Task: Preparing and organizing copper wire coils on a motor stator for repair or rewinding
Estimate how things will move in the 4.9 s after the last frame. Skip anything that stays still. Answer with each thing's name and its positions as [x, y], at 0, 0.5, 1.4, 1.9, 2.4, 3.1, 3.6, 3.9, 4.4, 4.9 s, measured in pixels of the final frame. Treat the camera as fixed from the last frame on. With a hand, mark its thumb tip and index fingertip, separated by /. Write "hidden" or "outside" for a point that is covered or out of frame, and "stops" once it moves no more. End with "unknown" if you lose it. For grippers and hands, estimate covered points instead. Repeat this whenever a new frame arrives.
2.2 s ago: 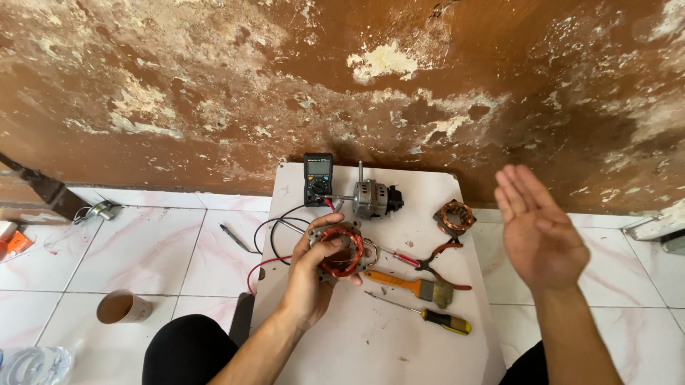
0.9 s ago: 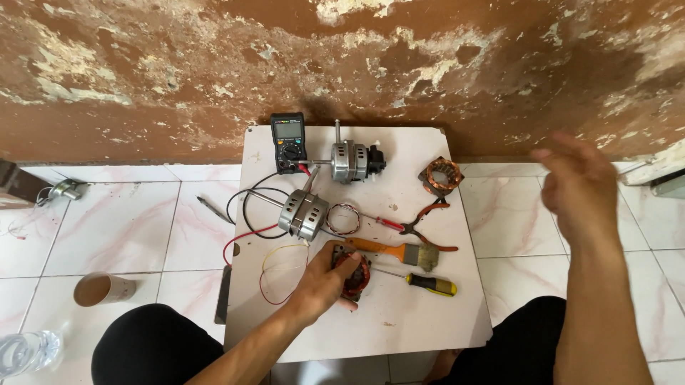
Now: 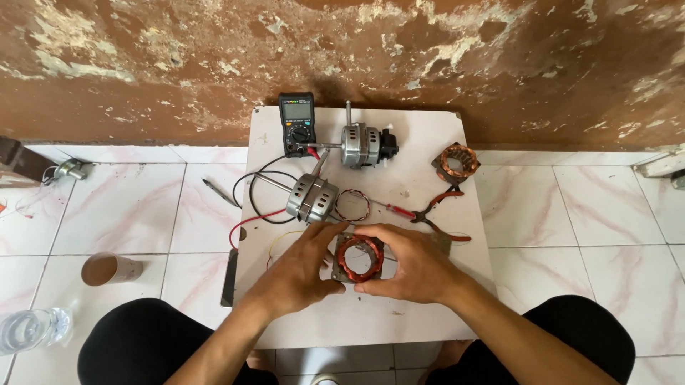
motor stator with red copper coils: [359, 259] [349, 263] [351, 265] [351, 266] [350, 263] [362, 273] [362, 273] [362, 273] [362, 273] [353, 265]
thin copper wire strand: hidden hidden [466, 230] [470, 231] [475, 235] [465, 236] [387, 213] [382, 229] [375, 241] [389, 245]
left hand: [337, 293]/[348, 225] [328, 295]/[336, 240] [342, 285]/[355, 253] [342, 288]/[354, 252] [349, 282]/[354, 250] [403, 244]/[405, 237] [378, 221]/[379, 217] [387, 235]/[389, 234] [358, 258]/[366, 242] [342, 262]/[348, 262]
right hand: [363, 291]/[357, 233] [353, 290]/[346, 243] [374, 253]/[370, 253] [384, 256]/[379, 262] [388, 254]/[382, 259] [389, 266]/[390, 265] [387, 234]/[384, 202] [386, 236]/[383, 223] [386, 243]/[378, 240] [413, 249]/[410, 253]

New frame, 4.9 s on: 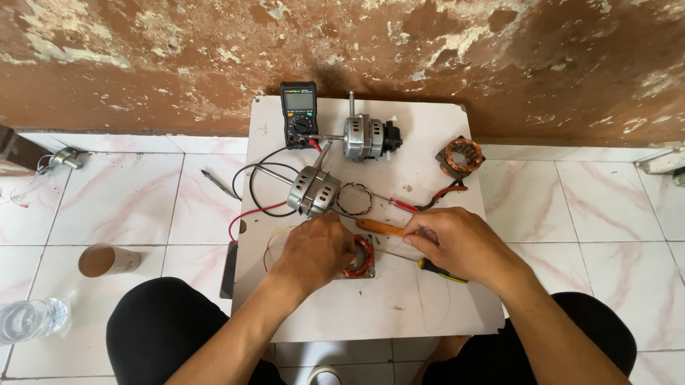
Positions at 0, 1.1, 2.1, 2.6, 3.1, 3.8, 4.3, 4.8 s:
thin copper wire strand: [394, 237] [417, 283] [414, 280] [418, 283] [417, 284] [413, 293] [409, 295] [402, 294]
left hand: [345, 254]/[351, 254] [348, 253]/[351, 248] [359, 256]/[357, 257] [353, 259]/[353, 259] [372, 254]/[373, 248] [363, 242]/[363, 244] [351, 263]/[347, 264] [352, 258]/[349, 263]
right hand: [418, 242]/[415, 245] [411, 251]/[406, 257] [410, 239]/[407, 241] [401, 249]/[397, 247] [409, 240]/[413, 243] [383, 237]/[382, 235] [394, 249]/[393, 253] [388, 249]/[383, 252]

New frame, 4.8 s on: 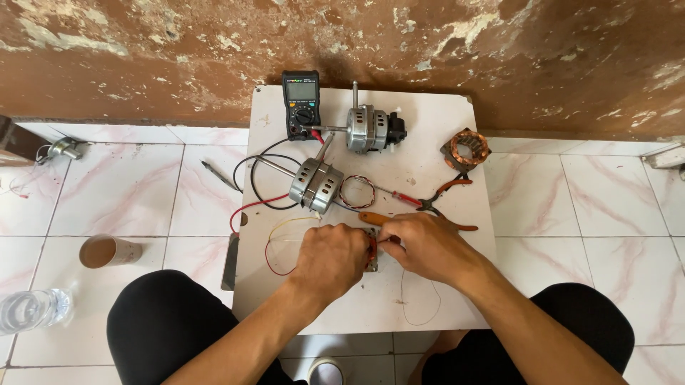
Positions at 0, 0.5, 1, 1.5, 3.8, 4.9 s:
motor stator with red copper coils: [369, 250] [361, 251] [354, 252] [361, 250] stops
thin copper wire strand: [404, 289] [418, 296] [396, 300] [426, 306] hidden [339, 296]
left hand: [353, 252]/[350, 256] [347, 258]/[339, 256] [333, 218]/[339, 217] [358, 274]/[357, 270] unknown
right hand: [390, 243]/[384, 246] [384, 246]/[376, 235] [373, 276]/[358, 235] [377, 263]/[371, 241] [374, 261]/[361, 245] [373, 248]/[376, 250]

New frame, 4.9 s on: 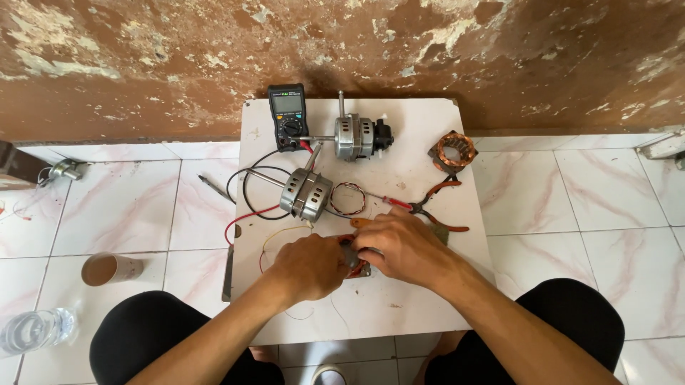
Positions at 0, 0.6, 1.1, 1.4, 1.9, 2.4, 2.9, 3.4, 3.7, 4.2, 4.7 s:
motor stator with red copper coils: [352, 257] [352, 260] [350, 264] [352, 266] [347, 277] [344, 278] [337, 280] [334, 276] [334, 273] [348, 273] [348, 273]
thin copper wire strand: [332, 302] [310, 315] [312, 314] [315, 313] [311, 311] [325, 310] [319, 306] [317, 303] [318, 302] [322, 308] [357, 301]
left hand: [346, 266]/[330, 274] [339, 264]/[336, 277] [342, 262]/[334, 279] [341, 262]/[335, 279] [335, 265]/[325, 278] [332, 262]/[321, 278] [320, 261]/[316, 274] [315, 266]/[316, 274] [316, 265]/[313, 274] [321, 274]/[311, 291] [364, 256]/[358, 297]
right hand: [362, 253]/[366, 255] [362, 251]/[367, 256] [359, 251]/[375, 257] [359, 250]/[372, 255] [351, 262]/[355, 261] [353, 259]/[358, 262] [342, 262]/[355, 265] [340, 259]/[350, 262] [339, 257]/[347, 261] [360, 235]/[344, 221] [444, 230]/[378, 200]

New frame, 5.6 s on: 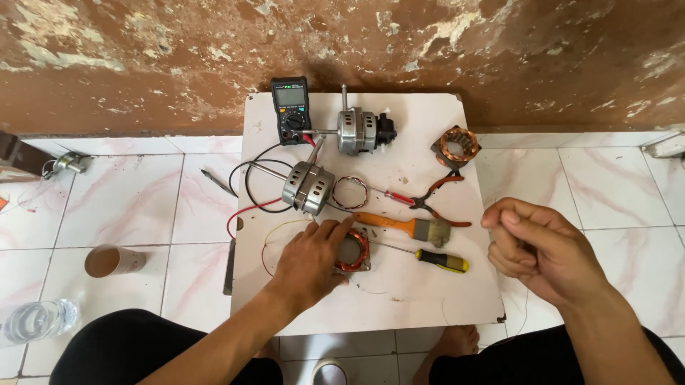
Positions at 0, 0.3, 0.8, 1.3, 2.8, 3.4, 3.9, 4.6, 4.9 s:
motor stator with red copper coils: [350, 250] [360, 238] [349, 182] [318, 180] [311, 175] [307, 177] [315, 184] [318, 187] [323, 190]
thin copper wire strand: [460, 297] [458, 294] [391, 242] [371, 251] [369, 262] [365, 215] [378, 224] stops
left hand: [339, 282]/[350, 219] [356, 262]/[350, 215] [354, 195]/[321, 141] [345, 201]/[313, 121] [360, 211]/[325, 125] [356, 211]/[322, 124] [356, 218]/[334, 130] [357, 221]/[337, 136] [360, 227]/[344, 138]
right hand: [511, 216]/[486, 223] [505, 211]/[483, 227] [393, 231]/[400, 205] [371, 226]/[367, 221] [369, 240]/[368, 233] [384, 235]/[375, 213] [394, 229]/[389, 235] stops

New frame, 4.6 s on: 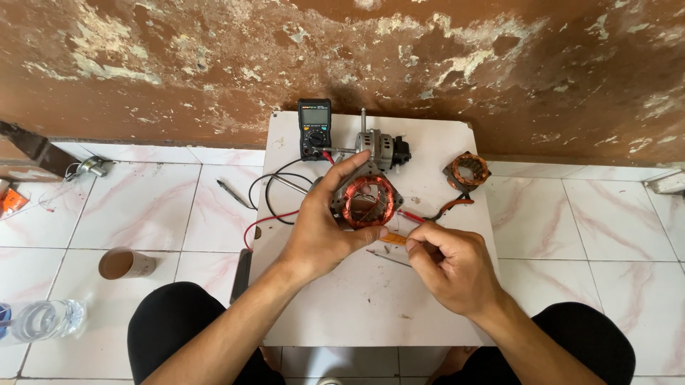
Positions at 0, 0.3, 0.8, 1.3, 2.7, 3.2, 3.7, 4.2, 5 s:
motor stator with red copper coils: [367, 202] [371, 205] [370, 205] [371, 207] [373, 212] [364, 204] [372, 213] [377, 222] [378, 232]
thin copper wire strand: [399, 241] [400, 241] [400, 241] [400, 243] [375, 281] [380, 282] [393, 249] [393, 294] [367, 295]
left hand: [381, 237]/[369, 155] [384, 242]/[375, 157] [383, 243]/[374, 160] [384, 245]/[375, 162] [381, 249]/[373, 171] [387, 238]/[363, 163] [395, 249]/[376, 170] [392, 259]/[383, 183] [383, 267]/[383, 197]
right hand: [414, 250]/[410, 255] [414, 249]/[409, 255] [414, 252]/[411, 258] [414, 250]/[410, 256] [394, 241]/[399, 232] [398, 242]/[399, 225] [398, 235]/[396, 229] [392, 248]/[383, 224] [385, 258]/[371, 244]

